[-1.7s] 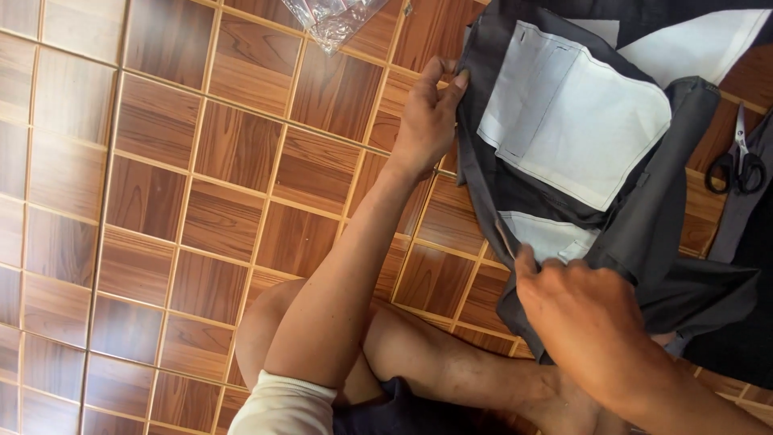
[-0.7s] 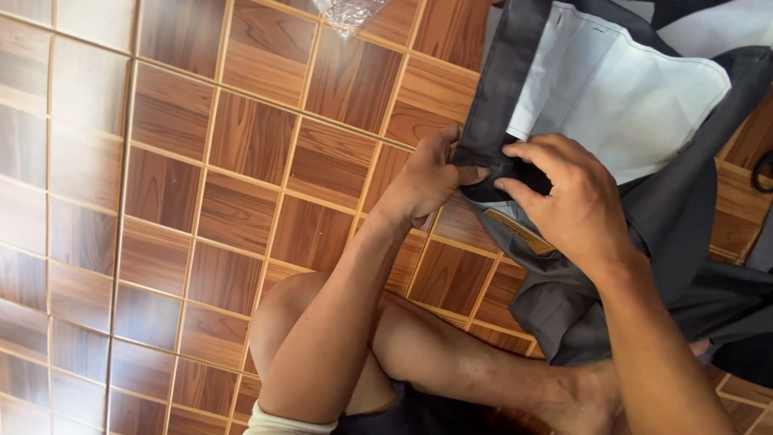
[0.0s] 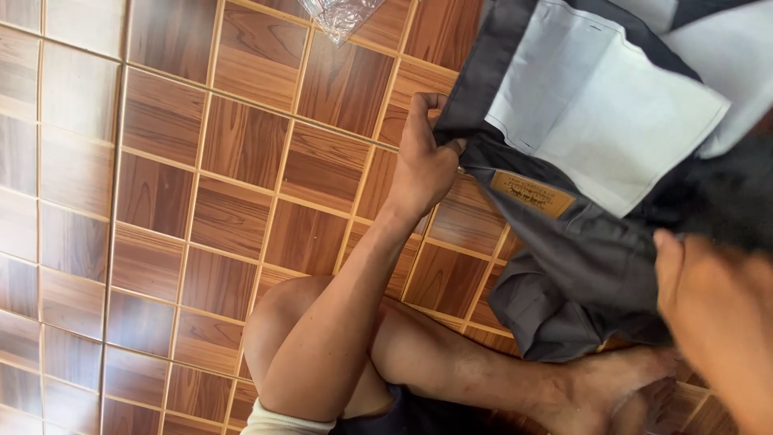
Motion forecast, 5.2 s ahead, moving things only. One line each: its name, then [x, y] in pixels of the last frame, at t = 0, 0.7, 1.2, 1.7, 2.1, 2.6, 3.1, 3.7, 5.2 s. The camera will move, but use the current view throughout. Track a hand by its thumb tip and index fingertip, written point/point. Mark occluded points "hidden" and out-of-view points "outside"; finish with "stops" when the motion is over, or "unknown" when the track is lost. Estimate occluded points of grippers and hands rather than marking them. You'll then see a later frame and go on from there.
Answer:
dark grey trousers with white pocket linings: [604, 175] [604, 200] [592, 198] [586, 189] [589, 187] [591, 194] [583, 188] stops
left hand: [458, 143]/[451, 112] [471, 194]/[495, 152] [526, 234]/[527, 139] [522, 243]/[529, 136] [553, 218]/[544, 142] [543, 207]/[543, 119] [552, 217]/[555, 149] [538, 180]/[559, 154] [530, 258]/[541, 205]
right hand: [644, 261]/[660, 272] [584, 274]/[611, 251] [575, 264]/[619, 166] [634, 166]/[635, 194] [570, 209]/[566, 152] [607, 213]/[617, 205] [605, 218]/[594, 203] [573, 210]/[590, 170] [630, 213]/[597, 178]

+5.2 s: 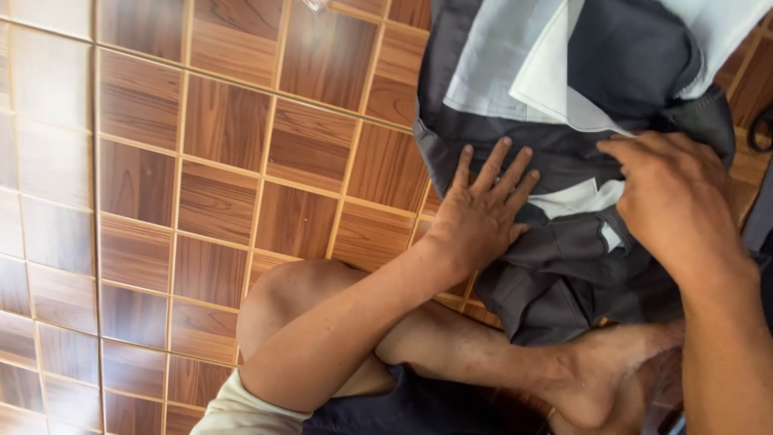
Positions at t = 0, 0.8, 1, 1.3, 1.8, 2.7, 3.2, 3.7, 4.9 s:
left hand: [529, 231]/[538, 175] [577, 231]/[567, 173] [576, 235]/[568, 170] [575, 239]/[573, 177] [574, 240]/[575, 179] [536, 245]/[547, 191] [531, 243]/[544, 196] [522, 233]/[528, 171] [477, 200]/[464, 129]
right hand: [632, 176]/[596, 142] [598, 169]/[605, 153] [597, 162]/[599, 151] [605, 157]/[606, 157] [649, 154]/[620, 157] [557, 178]/[559, 145] [551, 178]/[555, 151] [549, 165]/[543, 153] [543, 165]/[527, 161]

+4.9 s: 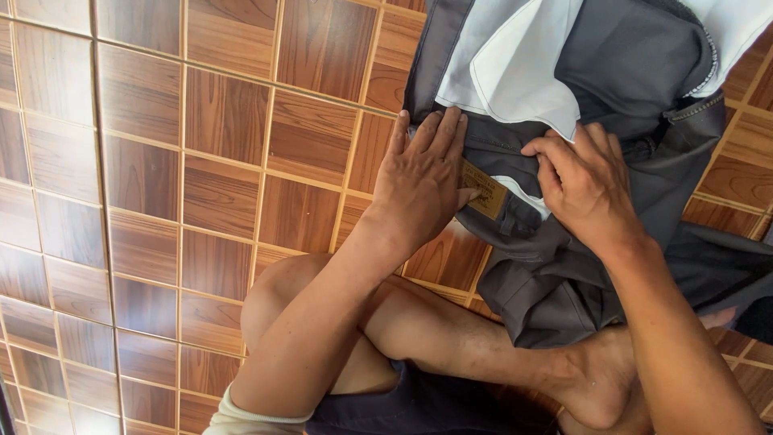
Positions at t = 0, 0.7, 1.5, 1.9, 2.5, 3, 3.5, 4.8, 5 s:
dark grey trousers with white pocket linings: [577, 145] [588, 143] [588, 143] [589, 137] [590, 133] [596, 135] [597, 134] [598, 141] [600, 140]
left hand: [478, 192]/[465, 118] [478, 184]/[483, 122] [474, 184]/[476, 133] [461, 194]/[453, 134] [470, 179]/[448, 122] [505, 197]/[506, 134] [502, 201]/[512, 142] [508, 209]/[518, 156] [508, 210]/[524, 161]
right hand: [549, 155]/[532, 151] [532, 147]/[521, 146] [525, 146]/[528, 143] [500, 113]/[541, 112] [540, 135]/[543, 121] [540, 141]/[539, 132] [531, 122]/[545, 132] [571, 186]/[563, 102] [566, 195]/[565, 104]

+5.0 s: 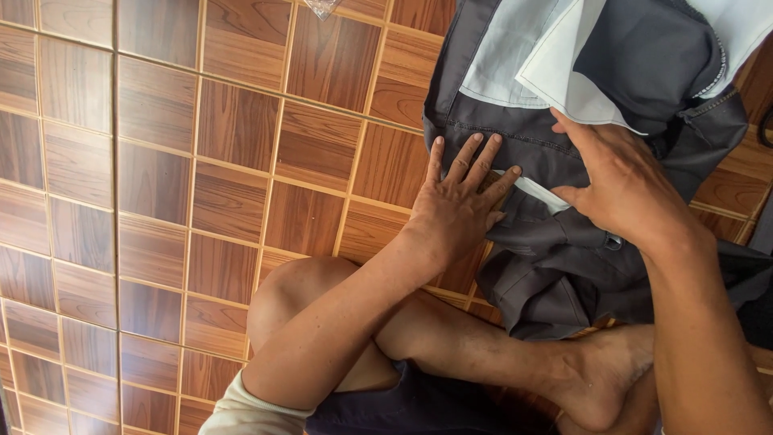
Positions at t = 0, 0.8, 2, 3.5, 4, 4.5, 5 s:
dark grey trousers with white pocket linings: [588, 147] [599, 145] [659, 167] [627, 157] [625, 151] [623, 154] [630, 138]
left hand: [505, 213]/[519, 167] [479, 181]/[444, 179] [525, 182]/[519, 171] [511, 214]/[527, 175] [504, 216]/[520, 177] [453, 116]/[448, 116] [487, 75]/[506, 64]
right hand: [558, 199]/[556, 114] [563, 175]/[593, 136] [695, 259]/[684, 270] [570, 168]/[611, 120] [524, 158]/[530, 97] [542, 154]/[506, 113] [556, 136]/[547, 80]

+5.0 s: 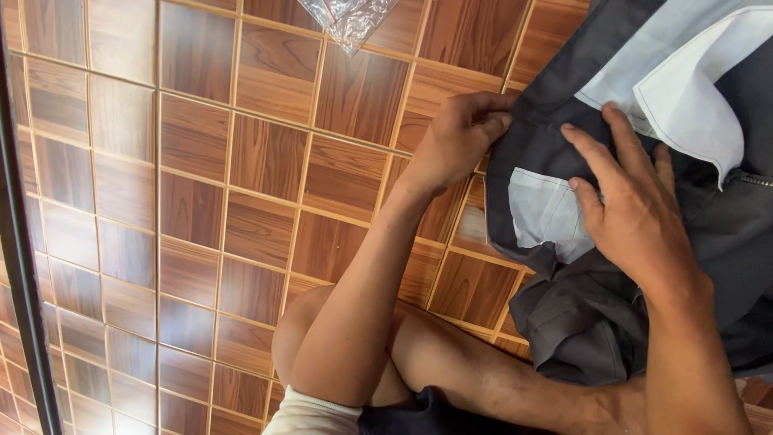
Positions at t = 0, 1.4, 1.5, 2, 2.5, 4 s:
dark grey trousers with white pocket linings: [658, 193] [673, 186] [673, 186] [673, 187] [674, 185] [675, 207]
left hand: [504, 119]/[525, 107] [558, 146]/[577, 119] [559, 148]/[577, 121] [553, 143]/[573, 118] [556, 147]/[577, 123] [516, 202]/[491, 135]
right hand: [577, 184]/[568, 129] [572, 125]/[584, 117] [575, 124]/[586, 118] [595, 131]/[595, 130] [574, 129]/[579, 137] [692, 181]/[758, 95]

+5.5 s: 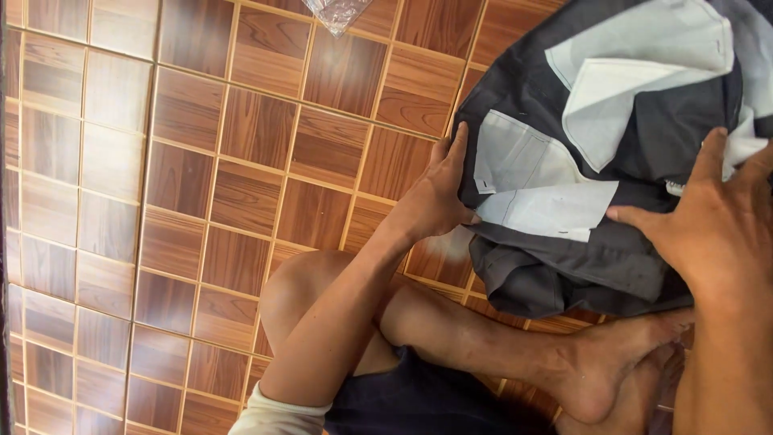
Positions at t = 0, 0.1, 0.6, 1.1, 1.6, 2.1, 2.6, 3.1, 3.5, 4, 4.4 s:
dark grey trousers with white pocket linings: [616, 163] [618, 164] [612, 152] [603, 153] [597, 152] [583, 149] [587, 168] [608, 163] [615, 169] [627, 151] [617, 154]
left hand: [480, 226]/[460, 122] [485, 217]/[469, 123] [452, 182]/[474, 117] [459, 212]/[489, 130] [462, 197]/[500, 133] [487, 170]/[530, 139] [544, 216]/[536, 128] [505, 212]/[520, 107] [558, 264]/[568, 227] [557, 235]/[566, 200] [543, 285]/[569, 221]
right hand: [608, 212]/[725, 124] [612, 227]/[704, 133] [553, 184]/[573, 111] [515, 128]/[517, 108] [528, 70]/[527, 85] [537, 145]/[530, 136] [547, 290]/[598, 310] [583, 244]/[632, 164] [592, 198]/[624, 172] [624, 152]/[652, 150] [578, 188]/[578, 157]

